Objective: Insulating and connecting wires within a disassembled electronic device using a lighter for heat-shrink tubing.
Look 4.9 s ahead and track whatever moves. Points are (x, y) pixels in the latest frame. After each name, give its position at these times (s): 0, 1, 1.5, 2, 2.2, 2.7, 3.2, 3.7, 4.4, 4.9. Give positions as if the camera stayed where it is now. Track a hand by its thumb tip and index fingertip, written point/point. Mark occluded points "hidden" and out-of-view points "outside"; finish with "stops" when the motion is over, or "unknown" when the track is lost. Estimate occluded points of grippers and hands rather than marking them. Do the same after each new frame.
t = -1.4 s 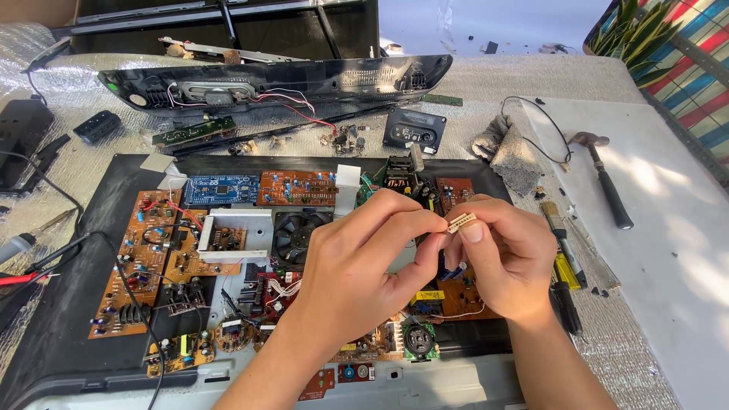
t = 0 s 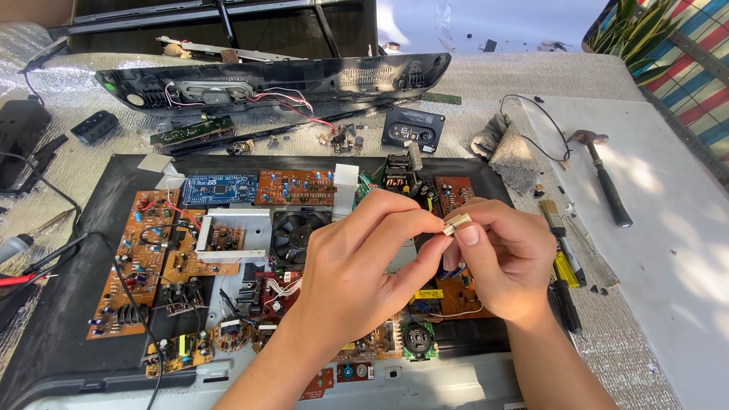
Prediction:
small cream plastic connector: (457, 223) (455, 224) (454, 224) (454, 223) (454, 223) (453, 221) (458, 210) (468, 208) hidden hidden
left hand: (440, 231)/(436, 229) (439, 232)/(434, 227) (438, 231)/(432, 228) (440, 231)/(429, 227) (439, 229)/(433, 227) (439, 230)/(428, 227) (436, 228)/(431, 221) (414, 226)/(390, 254) (462, 261)/(455, 317) (605, 407)/(609, 392)
right hand: (463, 223)/(448, 233) (462, 223)/(446, 232) (460, 223)/(445, 233) (460, 222)/(445, 231) (460, 222)/(444, 231) (460, 220)/(444, 228) (468, 209)/(447, 218) (478, 207)/(452, 215) (609, 201)/(592, 222) (588, 250)/(591, 268)

